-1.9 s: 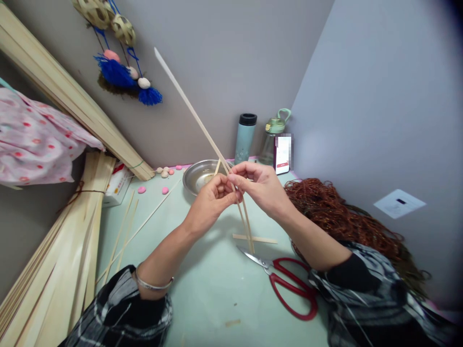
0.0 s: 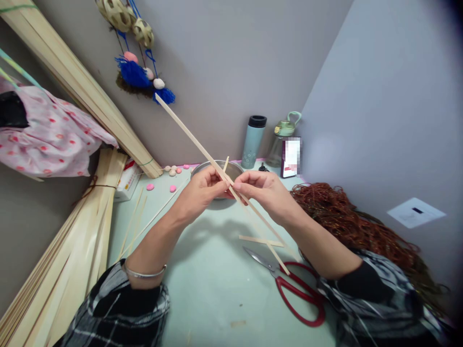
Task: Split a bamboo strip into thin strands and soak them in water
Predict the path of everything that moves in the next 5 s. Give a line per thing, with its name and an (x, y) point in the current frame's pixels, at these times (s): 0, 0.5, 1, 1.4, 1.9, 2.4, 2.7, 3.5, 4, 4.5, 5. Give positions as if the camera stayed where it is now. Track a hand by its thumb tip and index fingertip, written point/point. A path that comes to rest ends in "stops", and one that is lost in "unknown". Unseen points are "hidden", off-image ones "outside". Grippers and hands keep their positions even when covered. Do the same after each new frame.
long bamboo strip: (223, 176) (225, 181) (231, 186) (229, 190) (226, 193) (226, 192) (230, 192) (235, 202) (231, 206) (237, 203) (234, 208)
left hand: (237, 181)/(233, 181) (235, 183)/(228, 180) (232, 174)/(229, 176) (232, 182)/(228, 180) (229, 181)/(226, 170) (230, 184)/(229, 180) (235, 187)/(232, 186) (244, 188)/(235, 187) (240, 182)/(236, 180) (241, 184)/(235, 180) (236, 185)/(234, 184)
right hand: (231, 184)/(236, 192) (229, 187)/(234, 194) (229, 192)/(237, 198) (227, 196)/(234, 201) (222, 203)/(231, 208) (224, 202)/(233, 207) (224, 196)/(236, 207) (228, 195)/(239, 206) (225, 213)/(237, 221) (228, 197)/(243, 210) (225, 195)/(232, 211)

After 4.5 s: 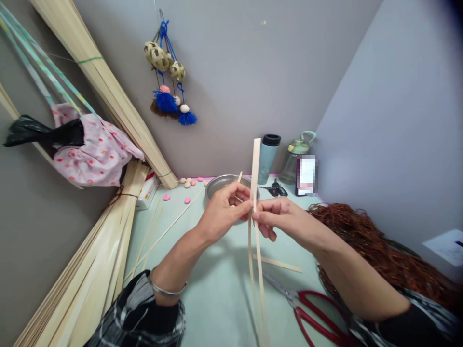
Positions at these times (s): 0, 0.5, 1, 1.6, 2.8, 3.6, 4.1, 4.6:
long bamboo strip: (255, 222) (252, 226) (248, 233) (248, 239) (240, 239) (243, 245) (239, 250) (254, 243)
left hand: (259, 202)/(252, 198) (253, 203)/(251, 202) (248, 197)/(250, 193) (248, 201)/(249, 181) (256, 200)/(252, 207) (267, 209)/(253, 214) (266, 208)/(255, 214) (264, 224)/(267, 239)
right hand: (247, 215)/(261, 229) (244, 213)/(250, 229) (240, 218)/(247, 235) (241, 213)/(247, 230) (249, 200)/(255, 213) (260, 188)/(265, 194) (260, 192)/(259, 193) (273, 185)/(271, 191)

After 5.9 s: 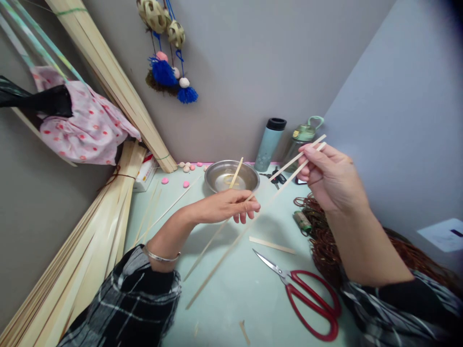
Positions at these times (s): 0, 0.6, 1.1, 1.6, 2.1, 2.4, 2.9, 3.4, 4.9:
long bamboo strip: (246, 202) (251, 176) (247, 165) (246, 164) (239, 163) (242, 172) (243, 184) (268, 219) (256, 124)
left hand: (266, 204)/(256, 214) (253, 184)/(253, 195) (252, 170)/(255, 175) (251, 170)/(254, 175) (246, 168)/(250, 170) (250, 174)/(253, 175) (255, 183)/(257, 189) (284, 228)/(286, 231) (257, 176)/(256, 187)
right hand: (302, 149)/(302, 152) (286, 157)/(284, 160) (236, 204)/(239, 204) (235, 208)/(238, 209) (236, 202)/(240, 206) (256, 178)/(258, 184) (309, 145)/(316, 151) (335, 141)/(339, 145) (242, 203)/(243, 210)

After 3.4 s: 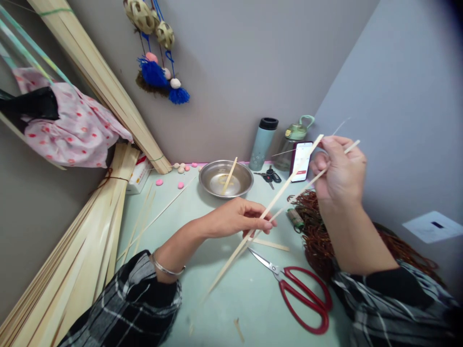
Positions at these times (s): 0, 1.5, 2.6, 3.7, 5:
long bamboo strip: (260, 218) (245, 124) (278, 130) (249, 156) (239, 142)
thin bamboo strand: (161, 213) (161, 213) (160, 199) (254, 118) hidden
thin bamboo strand: (140, 216) (140, 216) (140, 216) (140, 231) hidden
left hand: (276, 225)/(277, 229) (247, 175)/(247, 186) (173, 194)/(170, 192) (154, 202)/(151, 194) (238, 99)/(238, 82)
right hand: (322, 140)/(326, 144) (234, 203)/(236, 209) (250, 183)/(247, 186) (249, 174)/(242, 184) (244, 180)/(232, 184)

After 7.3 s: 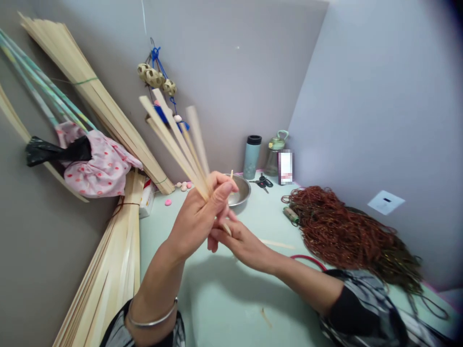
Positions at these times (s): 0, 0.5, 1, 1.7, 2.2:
long bamboo strip: (199, 183) (157, 189) (85, 199) (125, 180) (132, 185)
short flat bamboo piece: (277, 244) (277, 244) (275, 243) (273, 242) (228, 229)
right hand: (209, 229)/(211, 245) (219, 283)/(216, 284) (214, 266)/(211, 272) (279, 239)/(279, 246) (241, 232)/(238, 238)

